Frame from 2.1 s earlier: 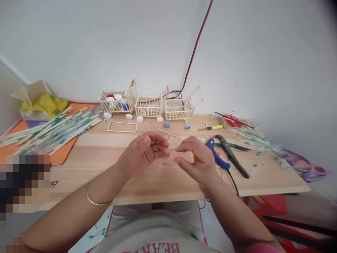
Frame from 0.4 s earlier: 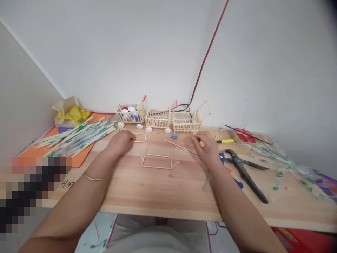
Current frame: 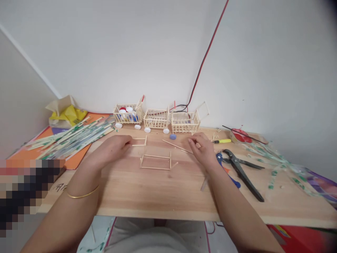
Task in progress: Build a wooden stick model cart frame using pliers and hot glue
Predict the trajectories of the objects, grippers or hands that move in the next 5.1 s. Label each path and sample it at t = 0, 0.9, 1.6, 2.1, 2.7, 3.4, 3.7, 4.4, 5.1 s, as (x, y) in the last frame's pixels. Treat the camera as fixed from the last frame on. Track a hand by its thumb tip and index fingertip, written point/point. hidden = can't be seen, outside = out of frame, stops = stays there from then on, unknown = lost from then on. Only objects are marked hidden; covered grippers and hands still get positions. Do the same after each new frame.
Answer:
flat rectangular wooden stick frame: (132, 141) (163, 147) (163, 148) (161, 153) stops
left hand: (129, 144)/(130, 148) (156, 159)/(166, 160) (145, 141)/(144, 139) (146, 146)/(143, 144) (145, 146)/(144, 146) (145, 145)/(145, 145) (145, 145)/(146, 146) (146, 145)/(145, 145) (147, 145)/(144, 143)
right hand: (190, 140)/(189, 142) (180, 152)/(184, 150) (181, 148)/(184, 147) (178, 149)/(179, 150) (178, 149)/(179, 150) (178, 149)/(178, 150) (178, 150)/(178, 150) (178, 149)/(178, 150) (179, 148)/(180, 148)

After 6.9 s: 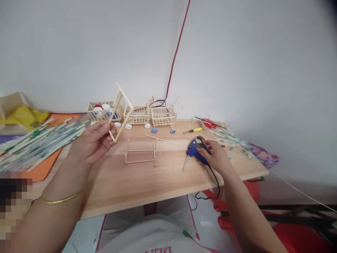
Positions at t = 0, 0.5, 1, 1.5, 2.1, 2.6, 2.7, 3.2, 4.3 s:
flat rectangular wooden stick frame: (120, 116) (113, 112) (112, 111) (109, 107) (109, 104) (107, 103) (107, 103) (107, 104) (108, 107)
blue hot glue gun: (195, 151) (195, 145) (189, 143) (182, 139) (172, 146) (169, 145) (169, 145) (169, 145) (179, 144)
left hand: (111, 128)/(112, 126) (109, 125)/(109, 126) (108, 124)/(107, 124) (107, 123)/(107, 123) (104, 122)/(103, 122) stops

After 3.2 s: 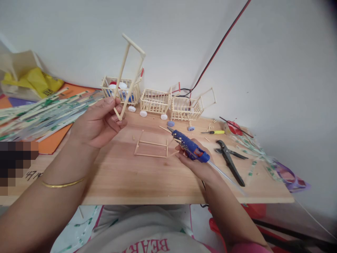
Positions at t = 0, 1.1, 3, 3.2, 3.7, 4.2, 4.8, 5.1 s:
blue hot glue gun: (190, 146) (202, 147) hidden (212, 163) (208, 162) (209, 162) (209, 160) (213, 159)
right hand: (178, 154)/(180, 148) (194, 153)/(200, 159) unknown

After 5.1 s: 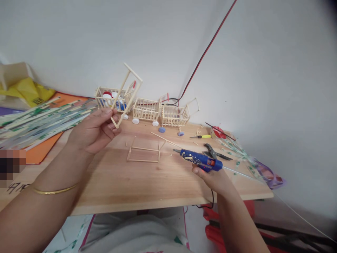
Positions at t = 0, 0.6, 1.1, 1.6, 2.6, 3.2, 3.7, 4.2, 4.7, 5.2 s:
flat rectangular wooden stick frame: (124, 98) (123, 97) (120, 95) (121, 95) (136, 111) (135, 111) (134, 112) (133, 111) (130, 105) (147, 142)
blue hot glue gun: (201, 160) (176, 135) (156, 133) (155, 134) (160, 136) (155, 148) (156, 149) (158, 155) (198, 156) (198, 164)
left hand: (115, 113)/(115, 114) (113, 113)/(114, 113) (110, 111)/(110, 112) (109, 111)/(109, 112) (124, 121)/(126, 126) (125, 121)/(127, 126) (123, 121)/(126, 127) (119, 119)/(125, 126) (113, 116)/(114, 122) (132, 137)/(128, 143)
right hand: (191, 167)/(195, 167) (174, 143)/(173, 141) (155, 142)/(150, 135) (153, 142)/(151, 137) (157, 145)/(162, 143) (154, 157)/(160, 153) (153, 158)/(161, 155) (156, 167)/(166, 159) (196, 164)/(200, 159) (184, 158)/(187, 138)

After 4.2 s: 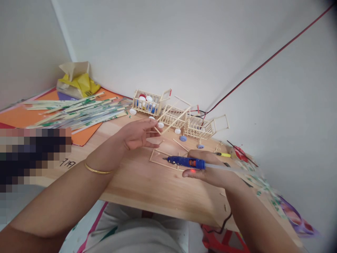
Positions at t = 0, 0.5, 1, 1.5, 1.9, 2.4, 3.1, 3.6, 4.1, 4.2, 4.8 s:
flat rectangular wooden stick frame: (171, 116) (172, 111) (181, 148) (180, 150) (189, 143) (182, 149) (179, 151) stops
blue hot glue gun: (186, 162) (219, 173) (230, 179) stops
left hand: (158, 121)/(160, 128) (157, 118)/(155, 123) (169, 141)/(163, 145) (168, 139)/(166, 141) (168, 132)/(165, 137) (163, 141)/(163, 138) (161, 144)/(163, 142) (162, 144)/(161, 145) (153, 153)/(152, 151) (152, 156)/(152, 154) (156, 157)/(153, 159)
right hand: (184, 174)/(192, 168) (215, 181)/(220, 177) (216, 173)/(222, 153) (192, 166)/(191, 162) (202, 156)/(198, 156) (196, 161)/(193, 161) (191, 165)/(189, 165) stops

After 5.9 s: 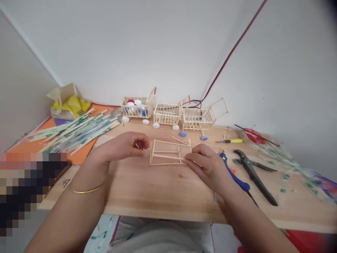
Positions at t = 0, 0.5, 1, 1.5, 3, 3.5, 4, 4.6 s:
left hand: (147, 155)/(147, 151) (151, 159)/(160, 137) (153, 158)/(162, 140) (153, 160)/(163, 140) (154, 159)/(162, 143) (153, 159)/(161, 146) (153, 159)/(160, 148) (150, 158)/(156, 139)
right hand: (187, 162)/(184, 161) (188, 159)/(184, 157) (181, 158)/(176, 154) (171, 159)/(161, 154) (169, 157)/(161, 156) (169, 157)/(155, 149) stops

